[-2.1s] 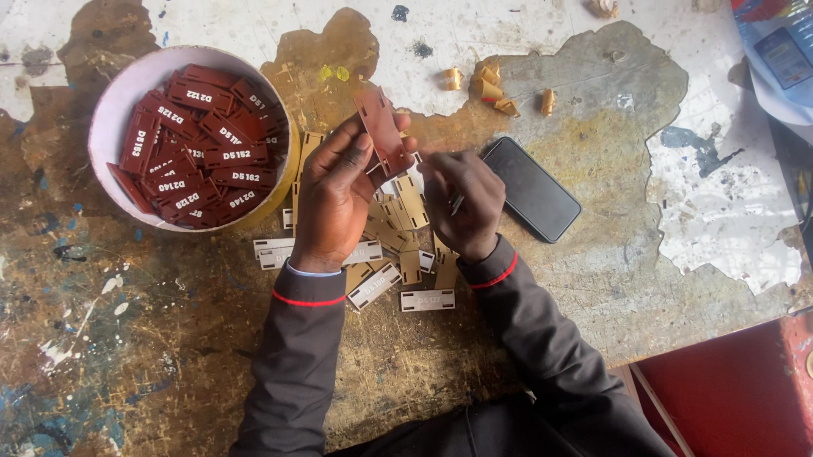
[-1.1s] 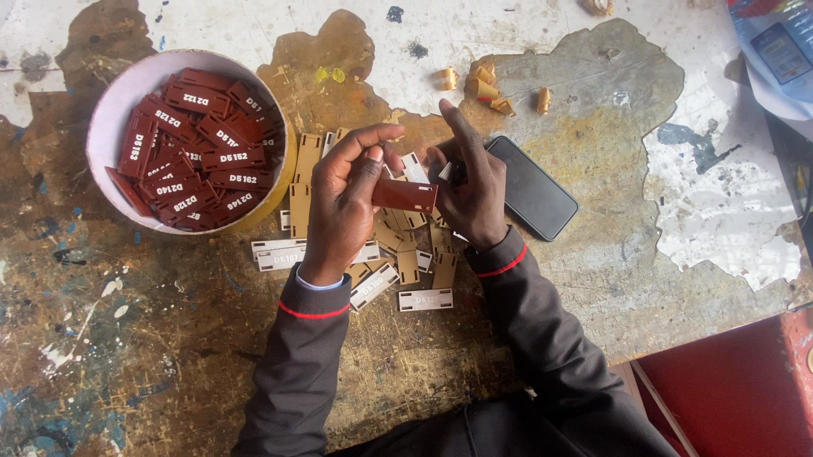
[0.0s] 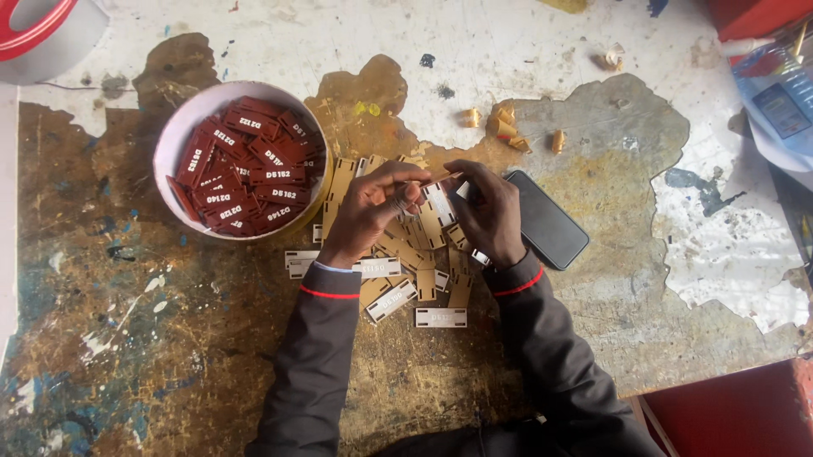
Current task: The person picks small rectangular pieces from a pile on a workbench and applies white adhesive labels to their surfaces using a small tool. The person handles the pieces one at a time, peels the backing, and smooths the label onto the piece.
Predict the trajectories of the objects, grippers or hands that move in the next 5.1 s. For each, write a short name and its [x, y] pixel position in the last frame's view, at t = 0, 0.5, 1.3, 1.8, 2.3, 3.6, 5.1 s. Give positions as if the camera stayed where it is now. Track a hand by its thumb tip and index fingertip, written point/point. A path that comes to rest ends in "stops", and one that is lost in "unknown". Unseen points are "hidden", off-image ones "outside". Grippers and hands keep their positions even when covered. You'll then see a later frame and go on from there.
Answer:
dark red tag marked D5 134: [426, 179] [423, 176] [431, 172] [414, 188] [430, 172] [418, 176] [273, 154]
teal and red utility knife: [465, 190] [456, 195] [467, 195] [451, 202] [466, 193] [467, 247] [480, 245]
left hand: [416, 191]/[428, 176] [408, 172]/[404, 165] [392, 179]/[375, 120] [396, 169]/[401, 167] [320, 164]/[367, 117] [314, 161]/[388, 124] [259, 142]/[217, 119]
right hand: [446, 195]/[447, 167] [439, 193]/[441, 188] [444, 185]/[449, 191] [435, 207]/[433, 199] [445, 187]/[447, 190] [437, 183]/[437, 191] [444, 177]/[442, 185]

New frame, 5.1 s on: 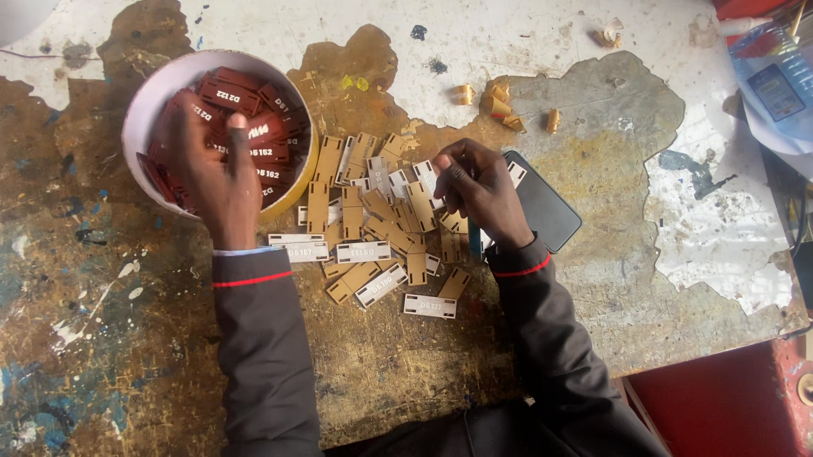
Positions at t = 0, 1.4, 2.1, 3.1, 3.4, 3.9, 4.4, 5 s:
dark red tag marked D5 134: [254, 132] [239, 141] stops
teal and red utility knife: [474, 228] [528, 148] [449, 146] [452, 235] [415, 240] [420, 179] [402, 190] [401, 192]
white slotted tag: [429, 306] [429, 306] [429, 306] [425, 304] [424, 289] [422, 265] stops
white slotted tag: [381, 286] [381, 286] [381, 286] [389, 292] [382, 282] [385, 268] stops
white slotted tag: [511, 176] hidden [494, 230] [474, 220] stops
left hand: [237, 118]/[190, 92] [345, 159]/[350, 155] [349, 152]/[356, 144] [337, 155]/[345, 148] [326, 164]/[331, 154] [364, 155]/[365, 149] [365, 159]/[374, 154] [364, 158]/[372, 162]
right hand: [437, 157]/[434, 167] [502, 145]/[501, 131] [428, 156]/[418, 143] [426, 246]/[411, 232] [396, 250]/[389, 228] [405, 189]/[414, 168] [389, 196]/[391, 159] [390, 201]/[391, 165]

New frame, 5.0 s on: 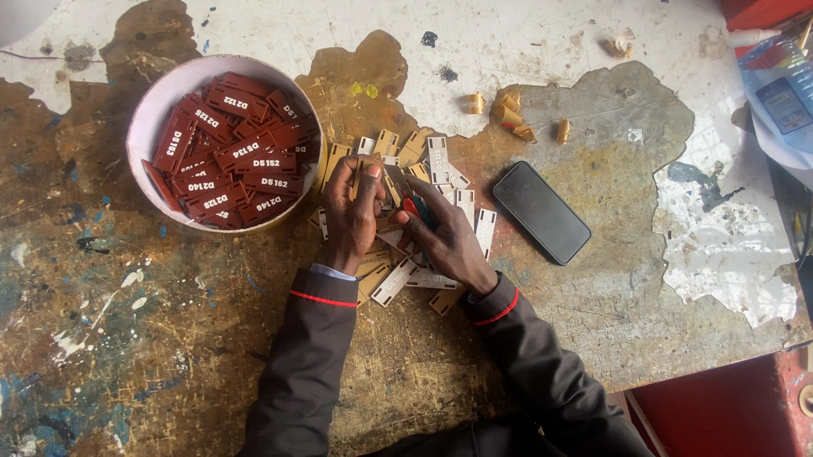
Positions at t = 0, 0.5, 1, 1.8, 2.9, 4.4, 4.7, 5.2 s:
dark red numbered tag with peel-off covering: [370, 178] [370, 178] [369, 178] [368, 177] [372, 182] [389, 179] stops
teal and red utility knife: [412, 204] [412, 205] [411, 204] [407, 208] [417, 202] [417, 187] stops
left hand: [374, 169]/[381, 172] [375, 168]/[380, 176] [375, 167]/[380, 175] [376, 170]/[378, 180] [366, 174]/[393, 168] [381, 169]/[406, 144] [369, 168]/[396, 140] [381, 164]/[410, 151]
right hand: [401, 213]/[402, 177] [403, 213]/[402, 176] [402, 213]/[402, 176] [398, 214]/[392, 177] [408, 210]/[401, 180] [399, 174]/[409, 160] [396, 172]/[404, 156] [399, 171]/[413, 148]

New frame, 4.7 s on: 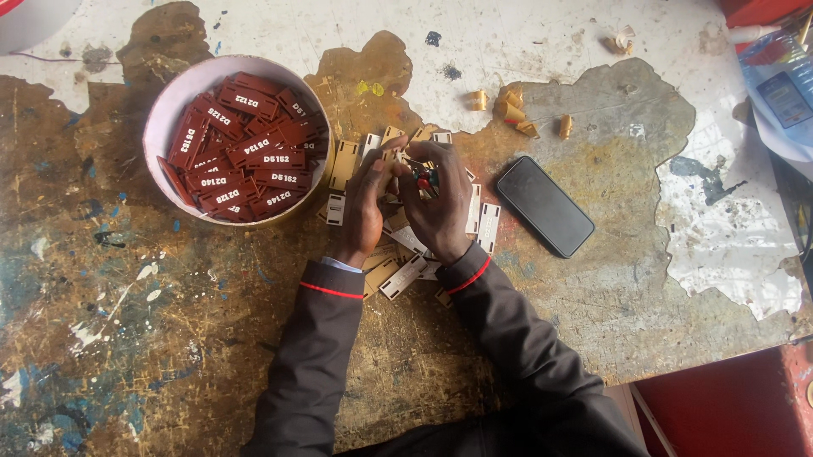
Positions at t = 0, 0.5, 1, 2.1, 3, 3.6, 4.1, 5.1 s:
dark red numbered tag with peel-off covering: [393, 170] [397, 170] [383, 174] [365, 162] [376, 164] [381, 171] stops
teal and red utility knife: [424, 180] [425, 180] [417, 187] [420, 201] [514, 137] [470, 191] [436, 231] [441, 237]
curled tan backing paper: hidden hidden [406, 170] [396, 187] [489, 128] stops
left hand: [378, 160]/[404, 134] [389, 157]/[418, 144] [376, 159]/[405, 145] [352, 151]/[381, 136] [383, 157]/[374, 142] [390, 165]/[395, 151] stops
right hand: [404, 165]/[412, 148] [407, 164]/[420, 141] [395, 173]/[404, 156] [401, 181]/[402, 179] [488, 122]/[509, 104] [407, 168]/[403, 175] stops

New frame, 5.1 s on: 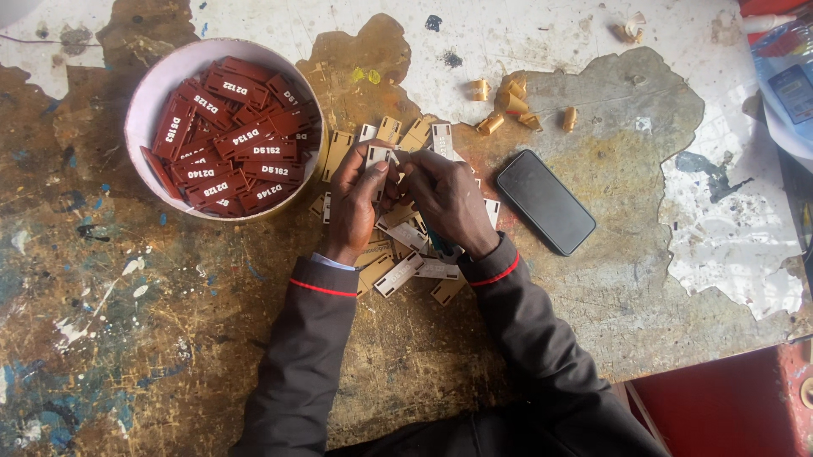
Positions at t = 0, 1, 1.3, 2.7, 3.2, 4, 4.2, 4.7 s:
teal and red utility knife: [438, 236] [478, 223] [489, 219] [487, 204] [487, 204] [488, 203] [489, 204] [483, 197]
left hand: [387, 163]/[395, 149] [389, 165]/[400, 152] [389, 167]/[402, 154] [379, 160]/[401, 145] [382, 160]/[408, 146] [378, 158]/[401, 146] [373, 157]/[396, 143] [384, 157]/[413, 146]
right hand: [407, 167]/[394, 173] [418, 166]/[410, 161] [412, 160]/[417, 167] [399, 166]/[411, 160] [399, 163]/[415, 176] [400, 165]/[409, 173] [403, 158]/[415, 156] [402, 167]/[402, 172]

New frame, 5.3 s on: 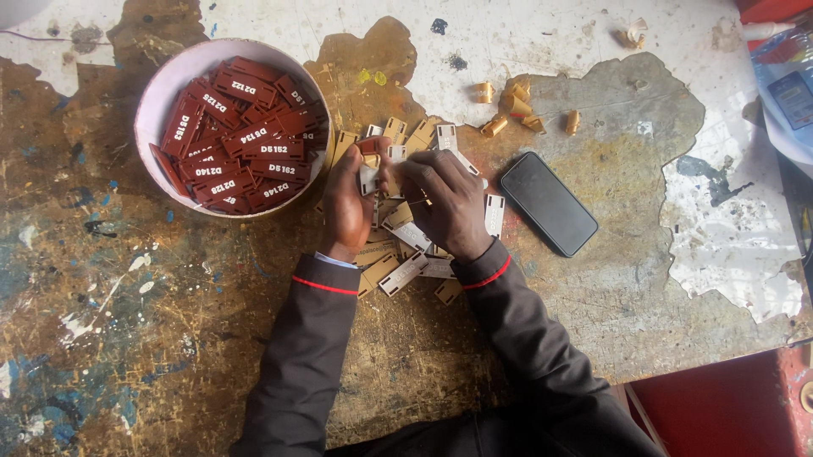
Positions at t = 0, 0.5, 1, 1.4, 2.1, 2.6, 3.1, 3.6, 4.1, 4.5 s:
dark red numbered tag with peel-off covering: [370, 166] [392, 174] [380, 168] [375, 164] [367, 162] [369, 164] [369, 165] [370, 160] [370, 159] [367, 152]
teal and red utility knife: [486, 191] [484, 185] [476, 183] [478, 181] hidden hidden [551, 133] [565, 133] [535, 149] [458, 158]
left hand: [354, 149]/[385, 142] [379, 159]/[409, 150] [363, 151]/[392, 141] [355, 150]/[385, 135] [343, 143]/[374, 130] [344, 142]/[374, 127] [346, 147]/[377, 133] [350, 148]/[379, 130] [353, 148]/[384, 133] [358, 150]/[375, 126]
right hand: [404, 173]/[399, 178] [405, 176]/[397, 179] [403, 181]/[395, 187] [404, 180]/[394, 187] [405, 176]/[401, 186] [414, 172]/[415, 179] [527, 109]/[532, 121] [547, 101]/[556, 101] [499, 118]/[549, 99] [416, 157]/[447, 120]

